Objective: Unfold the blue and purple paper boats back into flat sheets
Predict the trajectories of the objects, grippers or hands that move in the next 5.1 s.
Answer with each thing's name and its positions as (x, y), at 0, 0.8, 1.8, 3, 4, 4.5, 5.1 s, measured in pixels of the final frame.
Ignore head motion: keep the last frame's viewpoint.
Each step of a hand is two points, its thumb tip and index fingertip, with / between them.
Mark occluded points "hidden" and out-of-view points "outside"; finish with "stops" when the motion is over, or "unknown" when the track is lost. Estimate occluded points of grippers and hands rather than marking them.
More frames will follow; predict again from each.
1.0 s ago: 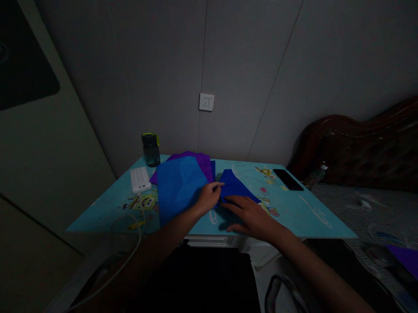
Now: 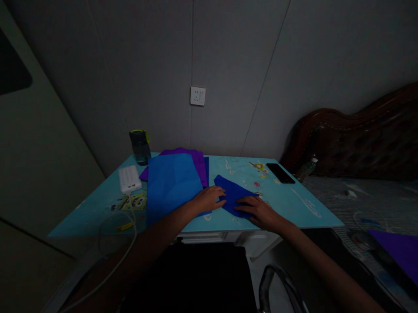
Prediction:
dark blue folded paper boat: (234, 196) (229, 190) (229, 190) (228, 189) (230, 192) (237, 191) (235, 197)
left hand: (225, 202)/(227, 197) (225, 202)/(227, 198) (227, 204)/(228, 197) (228, 205)/(231, 198) (228, 206)/(229, 192) (228, 193)/(233, 185) (227, 197)/(229, 198)
right hand: (245, 215)/(234, 209) (232, 195)/(239, 201) (235, 195)/(235, 188) (235, 190)/(236, 185) (235, 208)/(229, 196) (246, 198)/(242, 189) (243, 193)/(238, 191)

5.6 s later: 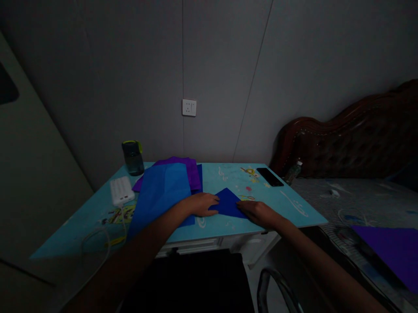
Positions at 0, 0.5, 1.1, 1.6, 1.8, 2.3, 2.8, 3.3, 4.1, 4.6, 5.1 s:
dark blue folded paper boat: (228, 203) (228, 204) (231, 205) (232, 204) (234, 204) (235, 200) (233, 194) (222, 183) (219, 185) (220, 190) (218, 190)
left hand: (217, 214)/(221, 207) (216, 219)/(221, 206) (221, 221)/(224, 212) (216, 202)/(228, 201) (220, 208)/(228, 208) (228, 209)/(235, 205) (218, 197)/(229, 192) (220, 185)/(218, 180) (215, 187)/(215, 181) stops
right hand: (242, 214)/(235, 208) (246, 231)/(238, 211) (253, 212)/(245, 210) (248, 205)/(250, 208) (247, 205)/(249, 205) (246, 202)/(248, 198) (244, 196)/(242, 192) (228, 167)/(230, 168) (227, 171)/(224, 174) (225, 173)/(224, 175) (225, 174)/(224, 170)

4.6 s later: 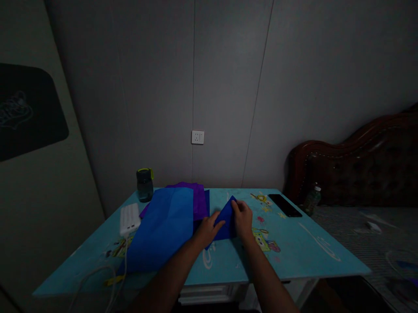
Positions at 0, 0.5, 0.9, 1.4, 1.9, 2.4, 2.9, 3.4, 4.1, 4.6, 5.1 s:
dark blue folded paper boat: (227, 221) (225, 221) (225, 227) (221, 229) (220, 214) (217, 218) (216, 215) (214, 215) (214, 221) (214, 217) (219, 221)
left hand: (224, 222)/(224, 213) (224, 220)/(224, 211) (224, 220)/(225, 216) (227, 214)/(227, 212) (218, 216)/(215, 219) (214, 221)/(213, 218) (213, 218)/(211, 218) (210, 217)/(210, 220) (216, 221)/(213, 224) (214, 213)/(214, 218) (218, 212)/(218, 215)
right hand: (232, 201)/(232, 203) (232, 202)/(231, 197) (232, 201)/(226, 202) (229, 202)/(226, 197) (224, 214)/(223, 209) (217, 220)/(216, 216) (215, 219)/(211, 216) (213, 218)/(208, 216) (217, 216)/(213, 220) (215, 208)/(215, 208) (216, 204)/(215, 207)

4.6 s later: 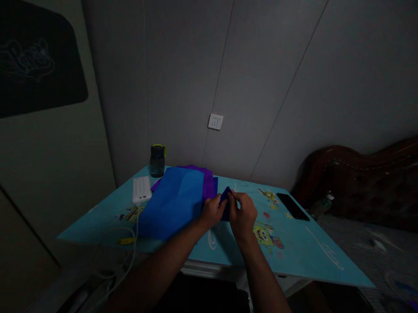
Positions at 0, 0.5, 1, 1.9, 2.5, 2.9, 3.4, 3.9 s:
dark blue folded paper boat: (225, 204) (231, 208) (238, 205) (236, 205) stops
left hand: (225, 200)/(224, 205) (229, 200)/(228, 203) (233, 205)/(231, 202) (213, 205)/(221, 198) (215, 210)/(222, 204) (218, 206)/(220, 197) (216, 201)/(216, 188) (217, 202)/(219, 195)
right hand: (230, 195)/(229, 196) (232, 192)/(229, 195) (250, 185)/(247, 192) (254, 195)/(248, 192) (256, 194)/(248, 195) (255, 194)/(250, 194) (251, 195)/(249, 205) (247, 197)/(248, 207)

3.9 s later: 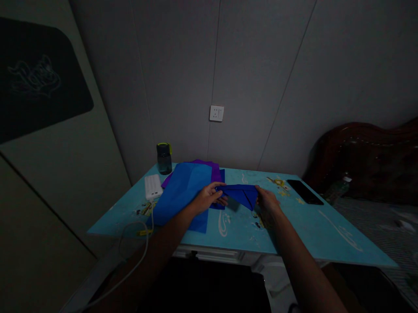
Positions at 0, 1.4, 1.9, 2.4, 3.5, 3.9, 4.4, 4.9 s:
left hand: (224, 192)/(225, 185) (221, 194)/(225, 186) (222, 195)/(226, 189) (225, 198)/(229, 195) (218, 203)/(232, 197) (220, 205)/(234, 201) (228, 206)/(234, 197) (231, 207)/(233, 201)

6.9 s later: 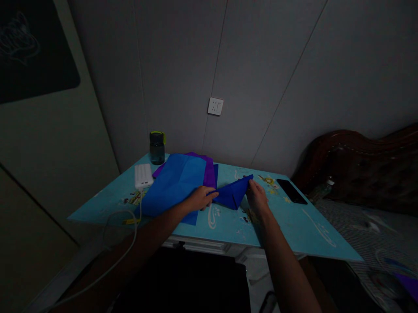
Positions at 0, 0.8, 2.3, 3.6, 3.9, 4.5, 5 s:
dark blue folded paper boat: (233, 193) (236, 190) (214, 176) (214, 181) (220, 186) (219, 182) (221, 178)
left hand: (219, 194)/(214, 200) (219, 195)/(223, 194) (213, 182)/(215, 182) (216, 187)/(217, 194) (222, 195)/(217, 198) (215, 183)/(211, 196) (217, 191)/(220, 188)
right hand: (250, 181)/(243, 179) (257, 179)/(253, 188) (215, 192)/(211, 188) (224, 181)/(221, 183) (228, 175)/(230, 187) (227, 182)/(224, 194) (228, 183)/(235, 171)

